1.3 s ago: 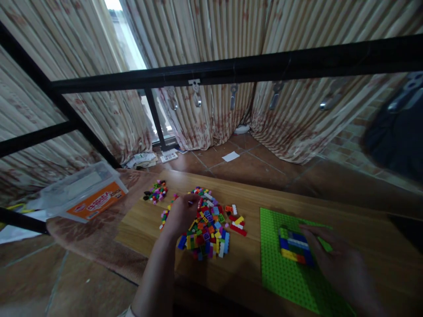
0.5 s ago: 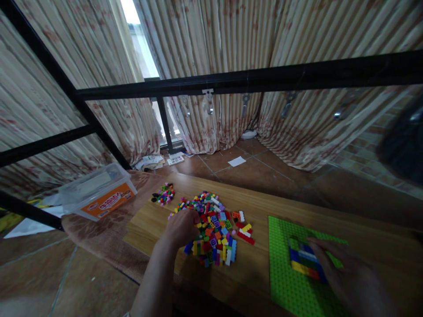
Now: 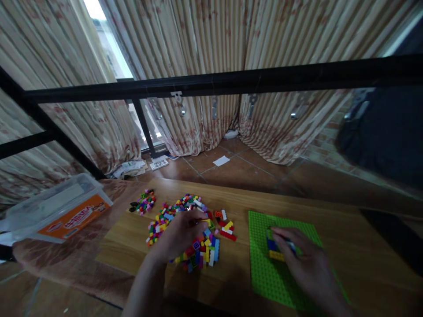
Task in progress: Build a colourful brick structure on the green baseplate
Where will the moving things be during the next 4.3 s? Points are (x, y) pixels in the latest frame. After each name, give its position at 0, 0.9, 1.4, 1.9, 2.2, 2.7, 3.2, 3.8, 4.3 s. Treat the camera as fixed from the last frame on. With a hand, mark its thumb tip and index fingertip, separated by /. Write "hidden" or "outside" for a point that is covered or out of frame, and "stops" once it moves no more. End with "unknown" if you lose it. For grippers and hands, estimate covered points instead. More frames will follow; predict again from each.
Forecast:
yellow brick: (206, 221) (283, 229) (279, 233) (279, 235) (279, 235) hidden hidden (280, 237) hidden
left hand: (208, 225)/(209, 228) (271, 249)/(261, 225) (277, 261)/(266, 230) (275, 267)/(267, 233) (274, 268)/(268, 234) (279, 260)/(278, 236) (281, 261)/(279, 236) (284, 266)/(280, 237) (289, 266)/(283, 238)
right hand: (276, 238)/(271, 232) (291, 232)/(283, 228) (285, 236)/(277, 232) (285, 238)/(275, 233) (283, 237)/(275, 233) (283, 236)/(277, 234) (283, 236)/(276, 235) (286, 232)/(282, 238) (284, 233)/(282, 237)

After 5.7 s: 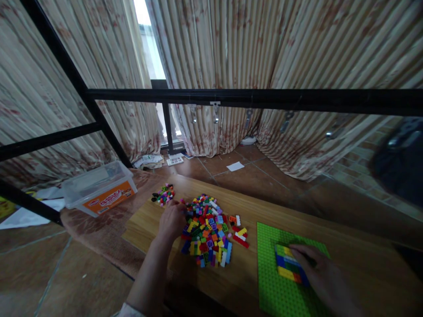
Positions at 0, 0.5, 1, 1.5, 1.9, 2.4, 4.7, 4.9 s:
long light blue brick: hidden hidden (188, 202) (268, 243) (278, 250) (309, 250) hidden (269, 251)
left hand: (183, 214)/(187, 211) (184, 215)/(187, 213) (191, 207)/(190, 207) (279, 251)/(270, 236) (280, 247)/(274, 242) (273, 250)/(273, 244) (258, 238)/(262, 246) (266, 244)/(269, 248)
right hand: (293, 251)/(289, 250) (295, 251)/(290, 250) (302, 248)/(295, 246) (284, 258)/(276, 248) (281, 260)/(272, 251) (322, 258)/(311, 252) unknown

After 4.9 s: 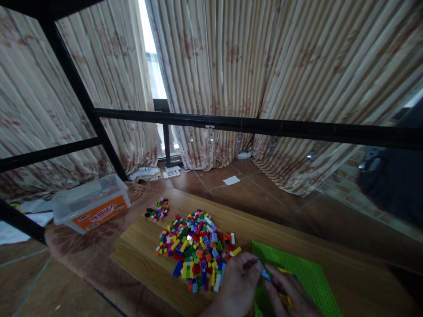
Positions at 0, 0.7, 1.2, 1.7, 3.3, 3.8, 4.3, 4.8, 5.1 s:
long light blue brick: (264, 272) (264, 268) (267, 269) (267, 269) (264, 269) (278, 272) (290, 270) (297, 273) (303, 274)
left hand: (260, 264)/(264, 268) (265, 273)/(272, 271) (274, 282)/(279, 276) (275, 282)/(278, 277) (267, 283)/(273, 273) (265, 267)/(264, 258) (266, 278)/(270, 267) (265, 287)/(271, 273) (265, 287)/(273, 276)
right hand: (265, 285)/(263, 268) (260, 287)/(262, 264) (264, 289)/(265, 266) (263, 288)/(265, 267) (265, 291)/(262, 265) (280, 282)/(276, 264) (292, 278)/(287, 270) (298, 279)/(293, 273) (305, 279)/(299, 275)

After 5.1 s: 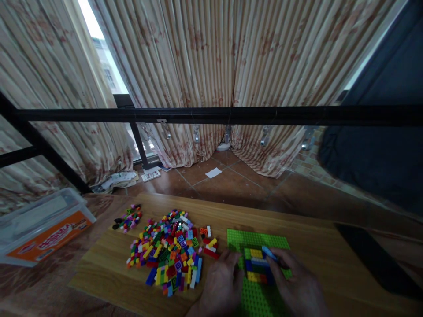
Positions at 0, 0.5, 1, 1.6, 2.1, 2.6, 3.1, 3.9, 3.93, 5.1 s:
long light blue brick: (268, 253) (275, 250) (275, 251) (276, 250) (278, 249) (277, 250) (272, 256) (272, 254) (271, 254) (246, 258)
left hand: (238, 274)/(245, 261) (237, 278)/(246, 260) (239, 282)/(248, 258) (239, 281)/(248, 260) (240, 278)/(248, 261) (240, 273)/(246, 255) (241, 273)/(246, 256) (241, 275)/(247, 259) (241, 275)/(247, 259) (204, 240)/(209, 234)
right hand: (270, 258)/(266, 254) (275, 257)/(272, 241) (273, 257)/(272, 243) (274, 257)/(273, 242) (277, 255)/(275, 240) (278, 256)/(273, 240) (272, 262)/(267, 244) (273, 261)/(267, 243) (273, 261)/(267, 243) (246, 267)/(248, 249)

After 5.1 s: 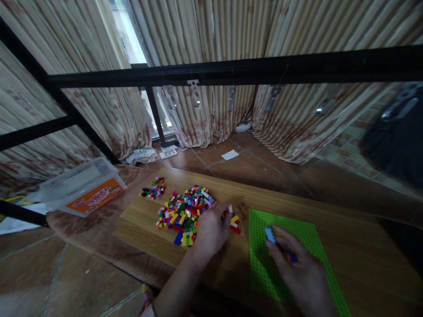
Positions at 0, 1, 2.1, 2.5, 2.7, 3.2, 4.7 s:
long light blue brick: (270, 236) (230, 241) hidden hidden hidden hidden (241, 239)
small light blue brick: hidden hidden (256, 235) (278, 237) (298, 236) (290, 236) (291, 239)
left hand: (227, 214)/(232, 210) (210, 209)/(216, 204) (253, 239)/(260, 219) (260, 238)/(264, 222) (258, 235)/(261, 222) (262, 243)/(268, 226) (226, 209)/(227, 200)
right hand: (270, 243)/(272, 228) (239, 250)/(230, 237) (258, 243)/(251, 227) (283, 243)/(276, 232) (301, 241)/(295, 228) (293, 242)/(285, 230) (296, 232)/(290, 226)

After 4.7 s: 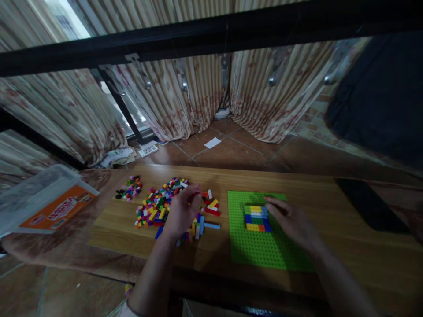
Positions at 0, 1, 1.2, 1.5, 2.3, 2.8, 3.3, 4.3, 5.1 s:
white brick: (198, 232) (197, 237) (199, 233) (202, 231) (206, 218) (248, 211) (252, 215) (254, 212) (255, 213)
left hand: (201, 196)/(202, 188) (150, 181)/(156, 197) (150, 182)/(156, 196) (154, 182)/(159, 195) (183, 187)/(184, 193) (237, 214)/(242, 203) (248, 219)/(253, 214) (245, 223)/(252, 211) (239, 227)/(250, 211)
right hand: (267, 205)/(263, 201) (197, 245)/(194, 237) (198, 239)/(197, 232) (203, 237)/(200, 231) (210, 220)/(205, 221) (254, 210)/(249, 213) (260, 217)/(254, 217) (261, 211)/(255, 212) (262, 210)/(257, 207)

